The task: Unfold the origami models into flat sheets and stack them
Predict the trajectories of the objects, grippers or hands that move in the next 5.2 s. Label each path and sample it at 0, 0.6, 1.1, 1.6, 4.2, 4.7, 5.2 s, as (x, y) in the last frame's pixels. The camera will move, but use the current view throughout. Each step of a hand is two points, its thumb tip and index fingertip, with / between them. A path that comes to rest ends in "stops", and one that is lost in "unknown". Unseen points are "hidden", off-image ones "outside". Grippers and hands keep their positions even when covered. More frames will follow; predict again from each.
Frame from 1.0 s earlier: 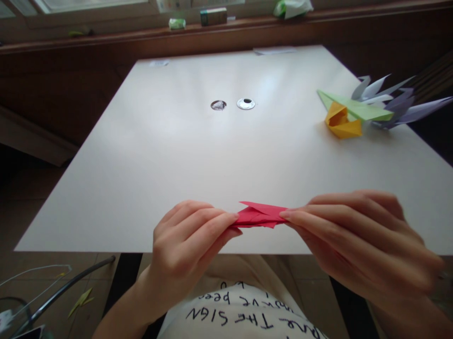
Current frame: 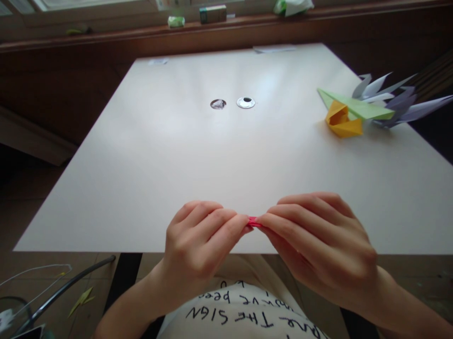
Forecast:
red origami model: (253, 222) (248, 222) (254, 241) (251, 243) (255, 239) (242, 227) (235, 201)
left hand: (241, 227)/(249, 220) (235, 228)/(233, 218) (223, 287)/(229, 257) (224, 278)/(219, 261) (244, 278)/(236, 250) (242, 228)/(247, 221) (234, 201)/(234, 195)
right hand: (269, 223)/(261, 228) (278, 220)/(275, 226) (292, 234)/(285, 239) (290, 238)/(284, 243) (294, 241)/(281, 249) (268, 221)/(261, 229) (262, 198)/(256, 202)

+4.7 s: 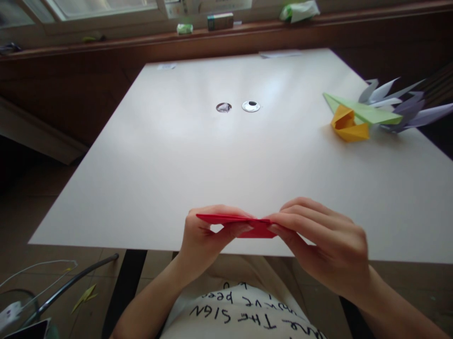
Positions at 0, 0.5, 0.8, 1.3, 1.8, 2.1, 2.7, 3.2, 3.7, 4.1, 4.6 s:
red origami model: (249, 224) (242, 200) (242, 196) (242, 210) (246, 212) (245, 208) (241, 204) (243, 206) (244, 208) (239, 206) (241, 216)
left hand: (248, 226)/(254, 219) (240, 201)/(240, 195) (240, 197)/(243, 199) (220, 188)/(221, 200) (209, 186)/(215, 206) (222, 187)/(240, 188) (233, 193)/(243, 195) (242, 203)/(245, 195) (241, 206)/(246, 203) (247, 209)/(247, 198) (247, 215)/(252, 196)
right hand: (274, 220)/(267, 226) (267, 198)/(262, 202) (267, 195)/(262, 198) (274, 203)/(273, 213) (276, 198)/(277, 208) (270, 198)/(268, 207) (255, 216)/(245, 203) (255, 212)/(246, 203) (259, 208)/(249, 205) (254, 213)/(245, 209) (259, 218)/(249, 208)

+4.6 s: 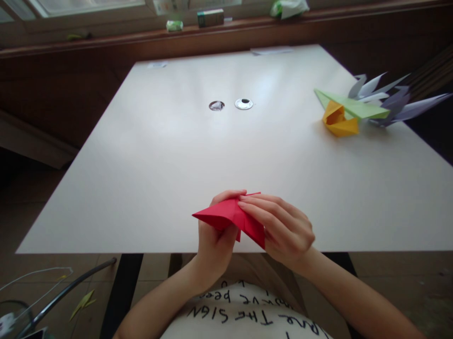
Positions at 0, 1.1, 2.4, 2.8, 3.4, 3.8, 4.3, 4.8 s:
red origami model: (232, 216) (228, 211) (233, 206) (237, 207) (238, 208) (240, 210) (242, 211) (244, 217)
left hand: (239, 214)/(243, 195) (223, 197)/(222, 195) (231, 202)/(228, 195) (231, 200)/(231, 190) (233, 202)/(230, 189) (235, 202)/(233, 189) (233, 201)/(230, 184) (233, 204)/(238, 202)
right hand: (251, 217)/(240, 207) (245, 214)/(232, 222) (245, 205)/(249, 212) (256, 201)/(245, 200) (251, 201)/(243, 196) (249, 203)/(244, 203) (256, 198)/(249, 203) (257, 204)/(249, 210)

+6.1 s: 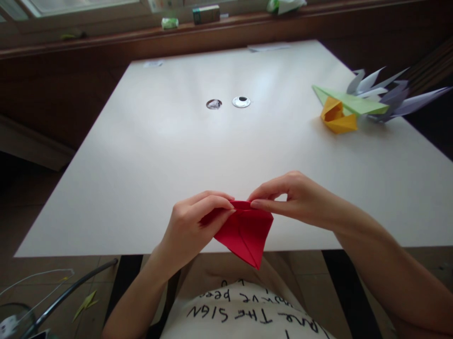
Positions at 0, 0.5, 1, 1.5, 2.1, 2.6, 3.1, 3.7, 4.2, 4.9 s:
red origami model: (244, 228) (241, 219) (246, 222) (246, 225) (245, 204) (238, 192) (241, 188) (242, 186) (237, 183) (236, 191)
left hand: (227, 209)/(235, 212) (221, 205)/(223, 205) (232, 213)/(240, 202) (236, 207)/(248, 200) (231, 205)/(232, 185) (235, 206)/(233, 183) (239, 214)/(238, 192) (244, 214)/(240, 196) (238, 210)/(224, 178) (241, 207)/(223, 176)
right hand: (253, 204)/(248, 210) (258, 203)/(249, 193) (264, 198)/(254, 201) (259, 206)/(245, 211) (271, 217)/(258, 216) (248, 200)/(243, 202) (245, 200)/(262, 192) (247, 197)/(254, 193) (249, 200)/(247, 186) (252, 200)/(246, 199)

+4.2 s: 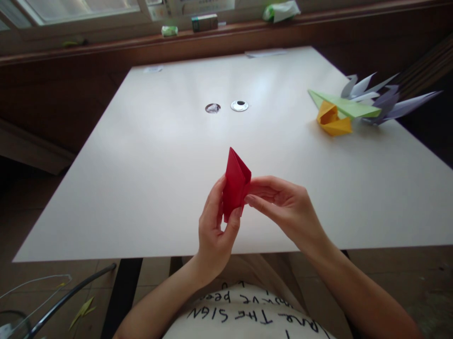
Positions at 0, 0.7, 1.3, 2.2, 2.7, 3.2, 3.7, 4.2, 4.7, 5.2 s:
red origami model: (236, 184) (235, 192) (227, 202) (243, 215) (243, 218) (243, 218) (241, 217) (224, 203) (226, 204) (227, 206)
left hand: (236, 210)/(222, 179) (239, 206)/(222, 177) (225, 197)/(216, 187) (234, 226)/(233, 202) (229, 221)/(233, 207) (230, 219)/(230, 203) (227, 218)/(219, 202) (219, 200)/(214, 186) (231, 211)/(223, 188) (233, 211)/(225, 191)
right hand: (247, 200)/(244, 186) (250, 200)/(244, 199) (245, 205)/(234, 200) (257, 225)/(248, 204) (258, 225)/(247, 209) (261, 213)/(251, 214) (258, 211)/(255, 209) (244, 214)/(237, 209) (244, 209)/(233, 206) (243, 209)/(238, 210)

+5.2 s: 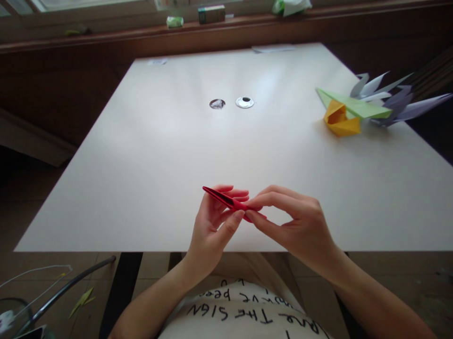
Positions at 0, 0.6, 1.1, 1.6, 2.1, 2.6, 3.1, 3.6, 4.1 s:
red origami model: (234, 204) (238, 207) (236, 205) (241, 210) (239, 207) (238, 202) (237, 211) stops
left hand: (241, 211)/(232, 189) (245, 212)/(239, 190) (241, 206)/(237, 187) (245, 212)/(242, 190) (246, 210)/(241, 191) (238, 198)/(236, 192) (242, 202)/(239, 201) (235, 207)/(230, 203) (230, 205)/(223, 202)
right hand: (250, 209)/(246, 209) (252, 212)/(246, 214) (251, 213)/(238, 213) (254, 215)/(245, 212) (250, 213)/(247, 214) (249, 208)/(239, 202) (249, 209)/(245, 200) (252, 209)/(245, 214) (259, 206)/(257, 213)

